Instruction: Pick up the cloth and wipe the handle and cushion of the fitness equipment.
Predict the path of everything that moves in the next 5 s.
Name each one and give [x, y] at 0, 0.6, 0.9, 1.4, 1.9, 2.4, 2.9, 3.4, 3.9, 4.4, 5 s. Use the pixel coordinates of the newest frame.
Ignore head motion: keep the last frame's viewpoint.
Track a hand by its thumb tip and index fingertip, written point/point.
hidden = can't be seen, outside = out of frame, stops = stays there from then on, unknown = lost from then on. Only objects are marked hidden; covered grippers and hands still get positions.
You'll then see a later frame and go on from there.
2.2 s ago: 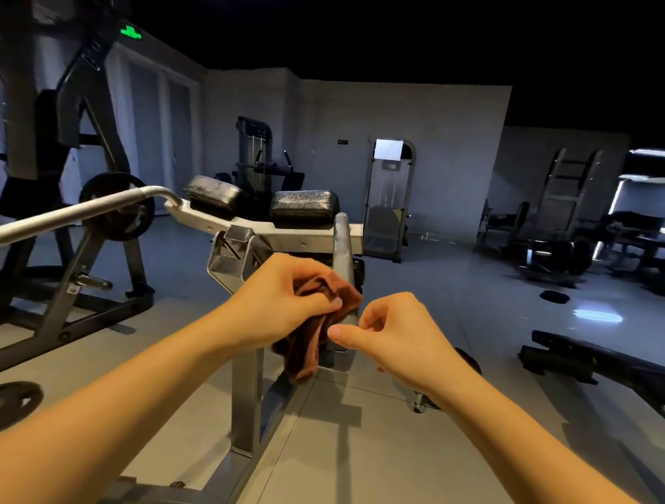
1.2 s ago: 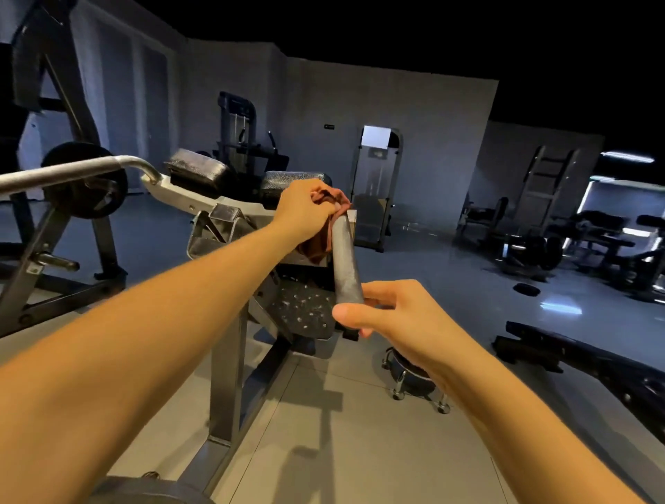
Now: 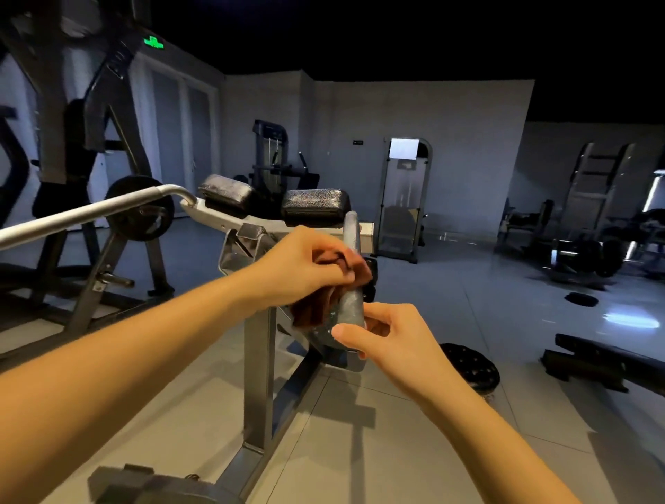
reddish-brown cloth: [328, 291] [333, 250] [326, 303] [330, 247] [329, 252] [318, 310] [333, 241] [332, 268] [316, 335] [312, 322] [311, 314]
left hand: [352, 273]/[361, 269] [354, 231]/[354, 231] [358, 286]/[366, 281] [354, 229]/[352, 232] [346, 228]/[346, 224] [333, 281]/[336, 276] [343, 220]/[343, 215] [345, 243]/[347, 238] [329, 303]/[332, 294] [324, 297]/[337, 287] [335, 286]/[349, 281]
right hand: [332, 323]/[336, 328] [330, 326]/[344, 291] [330, 326]/[332, 306] [333, 329]/[339, 290] [327, 315]/[329, 307] [331, 320]/[334, 315] [330, 322]/[335, 315] [335, 321]/[333, 309] [332, 322]/[329, 311] [328, 321]/[326, 310] [328, 322]/[324, 316]

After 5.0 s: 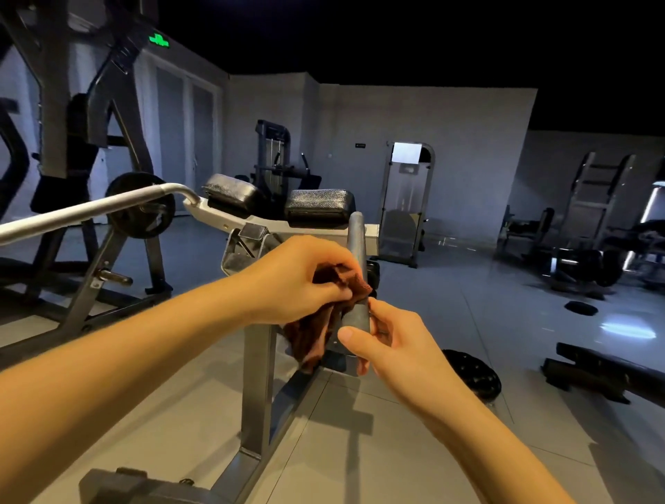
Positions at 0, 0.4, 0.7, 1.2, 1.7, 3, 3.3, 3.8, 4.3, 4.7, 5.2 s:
reddish-brown cloth: [322, 318] [341, 251] [327, 305] [336, 272] [343, 240] [344, 247] [335, 292] [345, 249] [342, 277] [337, 277] [346, 236]
left hand: [348, 290]/[362, 284] [358, 227]/[365, 224] [357, 278]/[370, 277] [355, 239]/[364, 236] [362, 217]/[365, 214] [364, 218]/[369, 219] [363, 265]/[374, 263] [356, 221]/[363, 225] [369, 242]/[378, 247] [358, 246]/[368, 242] [360, 214]/[363, 213]
right hand: [340, 327]/[336, 321] [348, 325]/[351, 306] [350, 331]/[345, 322] [350, 328]/[349, 300] [348, 327]/[351, 298] [351, 327]/[351, 304] [351, 332]/[347, 316] [352, 329]/[350, 314] [352, 334]/[350, 313] [351, 333]/[351, 305] [350, 331]/[361, 301]

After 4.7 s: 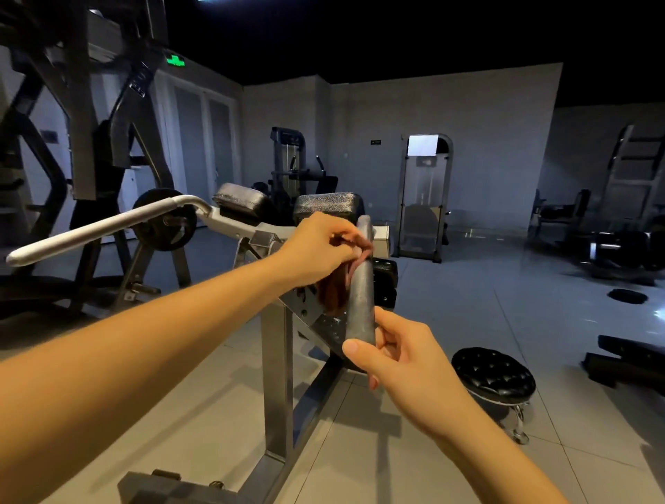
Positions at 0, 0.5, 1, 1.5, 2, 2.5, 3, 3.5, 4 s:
reddish-brown cloth: [337, 283] [348, 239] [352, 248] [330, 287] [343, 252] [347, 237] [347, 264] [339, 292] [353, 242]
left hand: [356, 250]/[366, 245] [360, 216]/[365, 215] [370, 222]/[372, 217] [345, 273]/[349, 269] [351, 233]/[351, 221] [353, 212]/[356, 208] [355, 247]/[369, 230] [357, 269]/[375, 258] [370, 219]/[376, 213]
right hand: [345, 341]/[347, 311] [345, 339]/[360, 306] [335, 334]/[341, 318] [341, 335]/[339, 318] [343, 332]/[356, 304] [343, 317]/[356, 297] [338, 330]/[350, 299] [345, 340]/[342, 323] [345, 337]/[351, 310]

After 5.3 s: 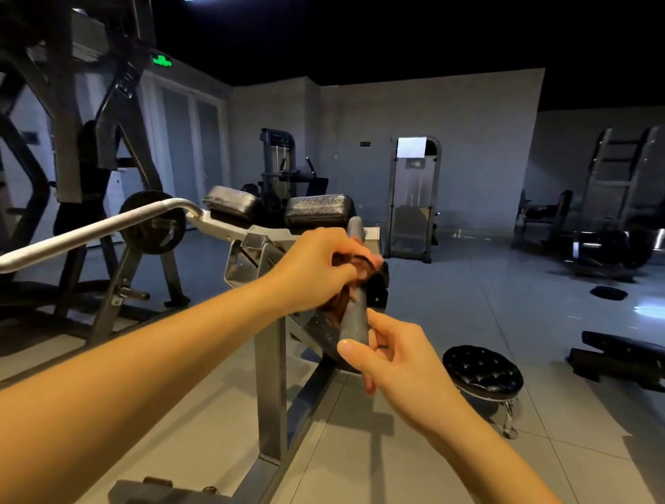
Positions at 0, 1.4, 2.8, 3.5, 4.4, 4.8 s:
reddish-brown cloth: [343, 293] [361, 271] [351, 277] [366, 277] [357, 239] [354, 278]
left hand: [364, 264]/[377, 260] [348, 263]/[335, 247] [351, 316]/[337, 340] [354, 317]/[341, 348] [355, 323]/[335, 351] [361, 326]/[320, 352]
right hand: [340, 338]/[339, 326] [380, 243]/[380, 254] [350, 259]/[342, 252] [361, 258]/[362, 259] [355, 218]/[345, 214] [354, 260]/[333, 254]

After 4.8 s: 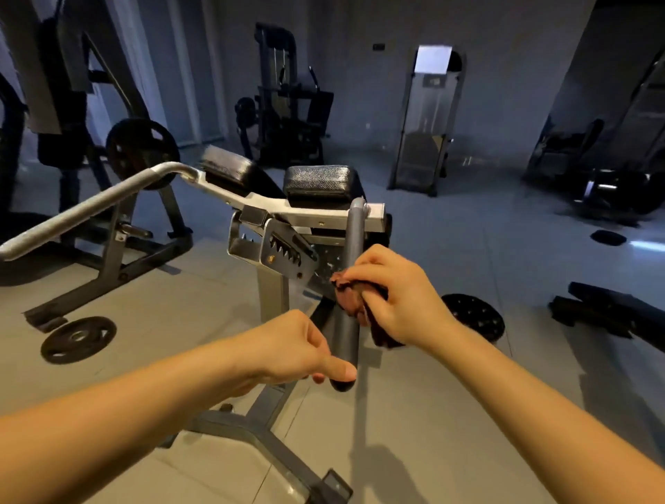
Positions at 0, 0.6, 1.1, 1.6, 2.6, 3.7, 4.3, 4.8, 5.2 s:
reddish-brown cloth: [359, 302] [366, 386] [347, 385] [338, 390] [384, 239] [457, 116] [421, 109] [381, 127] [363, 168]
left hand: [363, 370]/[324, 379] [367, 354]/[339, 381] [309, 368]/[344, 361] [307, 358]/[330, 361] [366, 248]/[361, 261] [441, 98]/[434, 101] [413, 104]/[414, 110] [363, 108]/[364, 121] [344, 139]/[324, 145]
right hand: [360, 283]/[338, 275] [376, 357]/[373, 341] [360, 358]/[361, 349] [355, 363]/[349, 371] [373, 219]/[365, 225] [444, 101]/[435, 95] [429, 110]/[407, 104] [371, 121]/[368, 124] [351, 162]/[347, 159]

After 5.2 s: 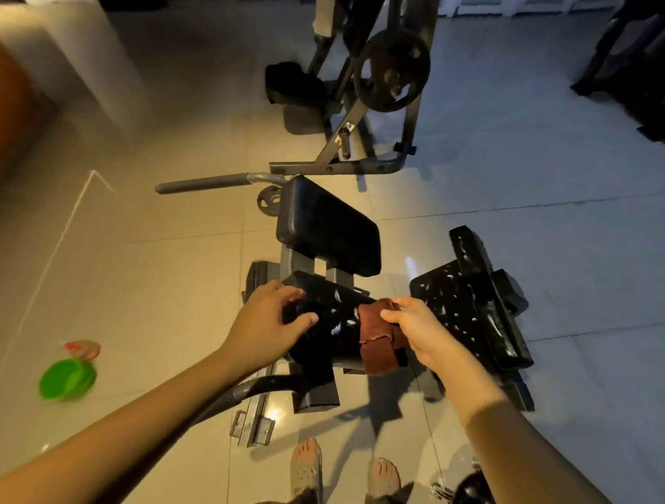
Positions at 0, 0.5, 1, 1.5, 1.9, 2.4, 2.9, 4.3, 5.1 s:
reddish-brown cloth: [379, 335] [352, 337] [370, 325] [387, 334] [350, 347] [341, 335] [327, 315] [391, 346] [323, 298]
left hand: [317, 313]/[308, 292] [347, 354]/[298, 296] [336, 359]/[298, 296] [324, 353]/[289, 296] stops
right hand: [381, 313]/[377, 306] [346, 317]/[348, 307] [370, 306]/[368, 301] [388, 318]/[387, 316] [350, 331]/[348, 324] [335, 321]/[336, 317] [327, 303]/[325, 294] [387, 331]/[384, 328] [320, 288]/[316, 284]

